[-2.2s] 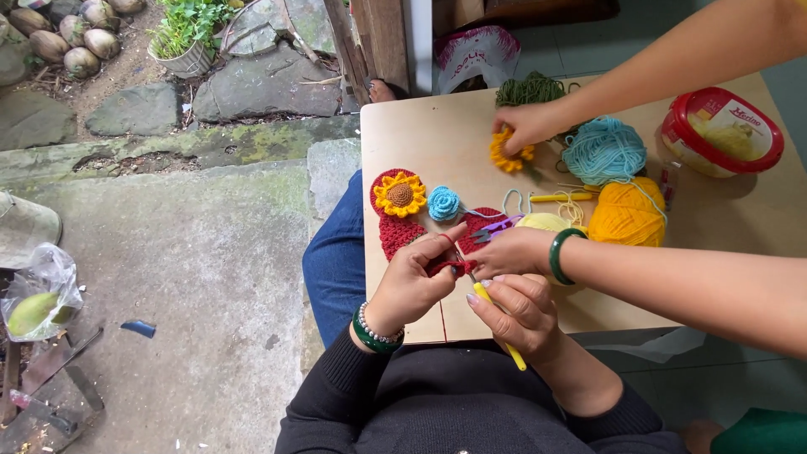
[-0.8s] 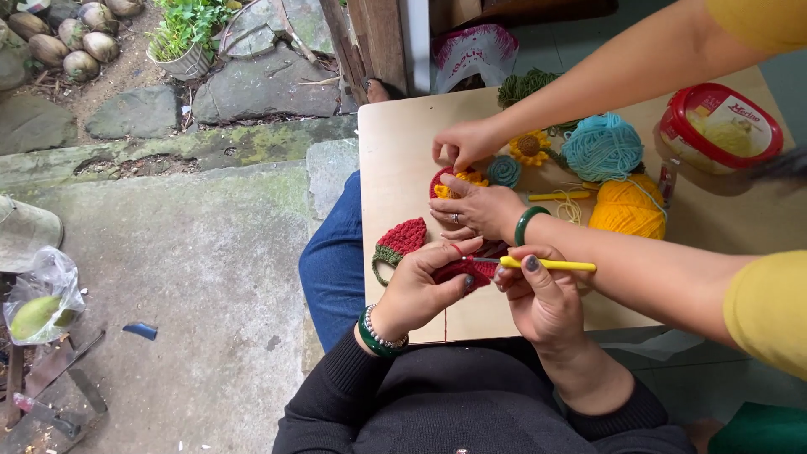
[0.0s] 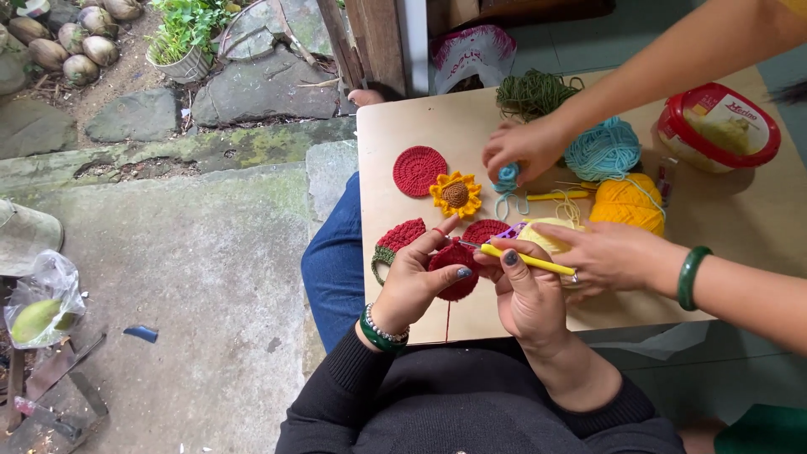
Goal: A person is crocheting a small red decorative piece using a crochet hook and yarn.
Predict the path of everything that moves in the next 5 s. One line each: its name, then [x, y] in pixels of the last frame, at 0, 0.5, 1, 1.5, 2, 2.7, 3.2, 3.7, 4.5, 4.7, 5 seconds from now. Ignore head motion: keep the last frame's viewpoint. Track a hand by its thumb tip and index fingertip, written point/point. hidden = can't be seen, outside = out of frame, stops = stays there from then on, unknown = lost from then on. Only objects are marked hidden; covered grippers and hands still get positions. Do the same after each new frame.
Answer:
yellow-handled crochet hook: [514, 257] [512, 259] [505, 262] [508, 252] [506, 257] [520, 287] [523, 296] [530, 297] [530, 300] [531, 299] [530, 292]
unfinished red crochet piece: [454, 271] [455, 268] [458, 279] [466, 277] [451, 274] [457, 289] [447, 288] [442, 297] [442, 303] [442, 304] [448, 298]
left hand: [473, 272]/[459, 217] [469, 284]/[446, 203] [464, 268]/[450, 210] [471, 267]/[456, 212] [462, 261]/[448, 213] [469, 281]/[459, 228] [464, 298]/[465, 242] [448, 295]/[467, 247] [440, 306]/[476, 253] [438, 305]/[477, 254] [449, 305]/[479, 252]
right hand: [507, 254]/[496, 239] [503, 252]/[491, 243] [502, 258]/[488, 249] [505, 246]/[493, 241] [492, 252]/[485, 243] [503, 290]/[498, 275] [502, 303]/[496, 290] [509, 304]/[500, 293] [507, 306]/[499, 297] [508, 306]/[500, 297] [512, 300]/[503, 288]

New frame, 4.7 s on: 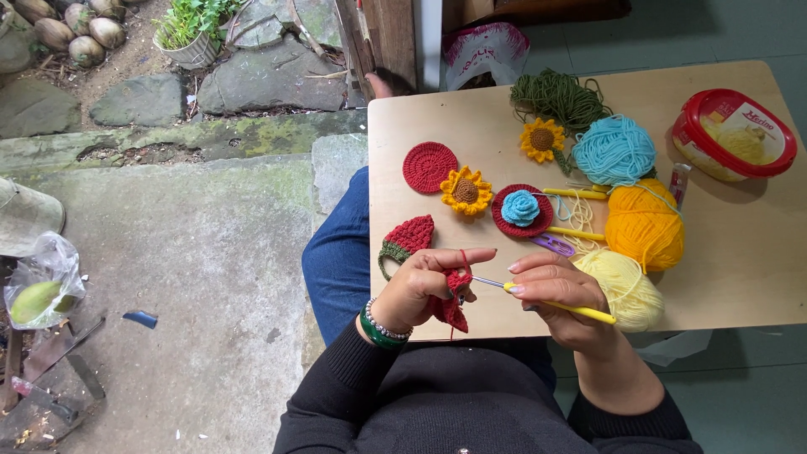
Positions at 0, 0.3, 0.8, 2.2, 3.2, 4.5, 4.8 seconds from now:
yellow-handled crochet hook: [545, 299] [544, 292] [555, 288] [526, 265] [540, 279] [536, 318] [528, 317]
unfinished red crochet piece: [453, 300] [459, 295] [462, 292] [473, 264] [473, 285] [465, 285] [484, 289]
left hand: [449, 302]/[490, 251] [459, 302]/[492, 250] [468, 296]/[493, 248] [478, 261]/[482, 223] [478, 280]/[474, 225] [458, 278]/[487, 243] [477, 291]/[503, 243]
right hand: [521, 305]/[513, 296] [525, 299]/[516, 287] [538, 289]/[525, 279] [527, 261]/[513, 250] [530, 283]/[522, 267] [513, 316]/[508, 307] [509, 317]/[507, 306]

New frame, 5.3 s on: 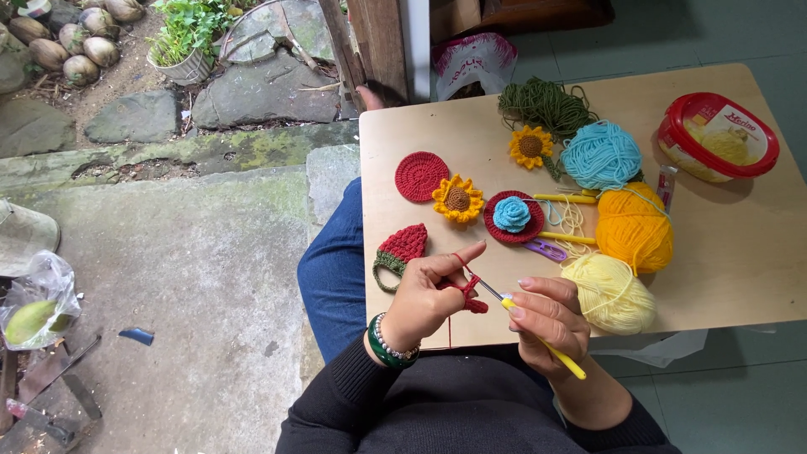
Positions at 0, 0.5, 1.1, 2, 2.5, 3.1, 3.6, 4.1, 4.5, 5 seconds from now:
yellow-handled crochet hook: [530, 325] [532, 326] [534, 284] [524, 268] [525, 281] [519, 270] [537, 276] [550, 284] [495, 311] [502, 326]
unfinished red crochet piece: [468, 296] [453, 300] [464, 270] [468, 287] [465, 294] [475, 296] [464, 301] [461, 297] [467, 290] [448, 271]
left hand: [462, 297]/[486, 261] [446, 284]/[468, 287] [475, 276]/[479, 244] [480, 279]/[463, 213] [475, 288]/[461, 220] [479, 296]/[467, 229] [473, 299]/[479, 244] [467, 299]/[477, 246] [474, 284]/[466, 233] [455, 273]/[463, 235]
right hand: [513, 323]/[514, 315] [512, 326]/[511, 317] [534, 285]/[522, 274] [524, 263]/[513, 251] [522, 277]/[511, 263] [520, 269]/[513, 256] [536, 273]/[521, 269] [534, 284]/[521, 280] [481, 299]/[477, 287] [480, 324]/[476, 317]

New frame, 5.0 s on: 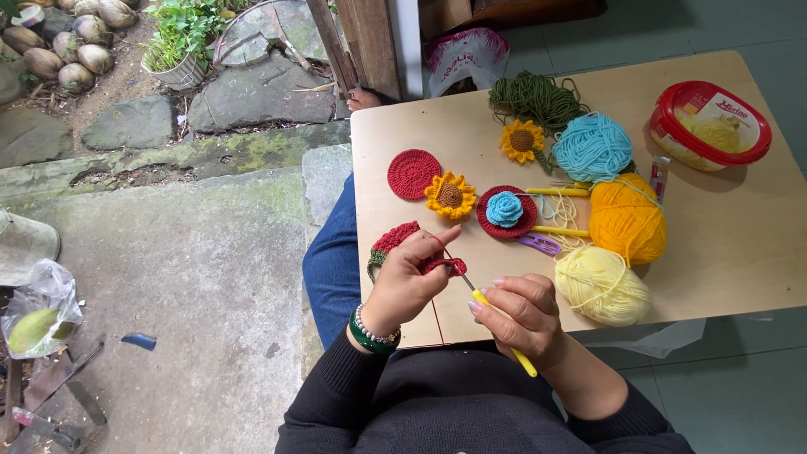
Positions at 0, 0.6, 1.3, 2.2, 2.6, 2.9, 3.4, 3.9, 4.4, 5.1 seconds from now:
yellow-handled crochet hook: [497, 320] [520, 288] [514, 261] [511, 251] [502, 260] [501, 262] [511, 260] [507, 263] [508, 253] [520, 251]
unfinished red crochet piece: [443, 266] [474, 276] [467, 284] [465, 266] [457, 282] [459, 282] [466, 283] [461, 267] [458, 267] [462, 254]
left hand: [450, 268]/[457, 229] [466, 273]/[478, 240] [466, 268]/[458, 216] [473, 277]/[450, 207] [460, 272]/[450, 211] [463, 271]/[452, 213] [464, 267]/[450, 214] [460, 263]/[449, 213] [473, 272]/[461, 229] [464, 287]/[449, 212]
right hand: [475, 318]/[471, 312] [513, 285]/[492, 279] [515, 254]/[500, 252] [511, 244]/[496, 238] [500, 254]/[485, 250] [499, 256]/[485, 249] [509, 253]/[494, 245] [505, 256]/[494, 249] [507, 248]/[493, 245] [516, 243]/[500, 237]

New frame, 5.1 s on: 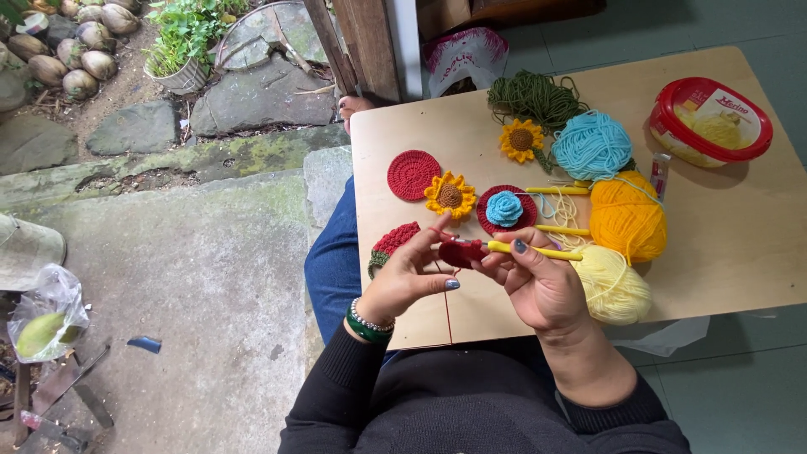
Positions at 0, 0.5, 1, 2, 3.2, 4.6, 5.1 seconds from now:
yellow-handled crochet hook: [520, 250] [509, 253] [509, 256] [528, 290] [520, 271] [533, 292] [531, 303]
unfinished red crochet piece: [462, 253] [457, 272] [454, 270] [455, 289] [466, 270] [455, 287] [450, 297]
left hand: [463, 286]/[447, 211] [467, 270]/[450, 205] [464, 265]/[447, 211] [468, 286]/[453, 224] [477, 275]/[474, 232] [464, 296]/[465, 234] [442, 299]/[473, 250]
right hand: [515, 242]/[499, 236] [510, 248]/[493, 241] [505, 249]/[492, 242] [510, 299]/[499, 285] [519, 266]/[504, 261] [514, 298]/[505, 284] [514, 310]/[502, 301]

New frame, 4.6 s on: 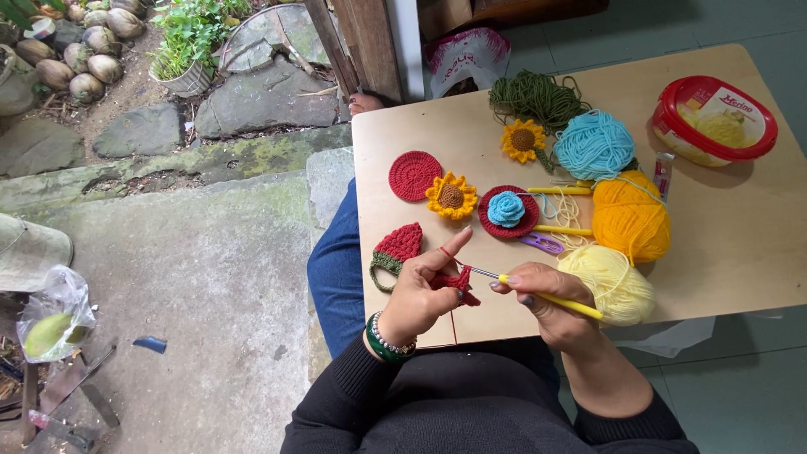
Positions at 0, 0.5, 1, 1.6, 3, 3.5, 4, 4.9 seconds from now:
yellow-handled crochet hook: [535, 291] [533, 302] [538, 310] [520, 270] [518, 251] [517, 257] [537, 267] [492, 306]
unfinished red crochet piece: [456, 286] [451, 297] [450, 296] [467, 269] [468, 279] [468, 278] [460, 292] [461, 300]
left hand: [466, 295]/[466, 233] [444, 298]/[475, 249] [444, 295]/[479, 255] [476, 275]/[477, 245] [474, 276]/[470, 239] [468, 273]/[461, 223] [465, 282]/[467, 237] [463, 284]/[469, 239]
right hand: [515, 297]/[507, 283] [515, 309]/[504, 301] [516, 314]/[507, 306] [523, 267]/[507, 255] [526, 248]/[513, 240] [525, 253]/[510, 248] [542, 263]/[522, 265] [480, 299]/[468, 297]

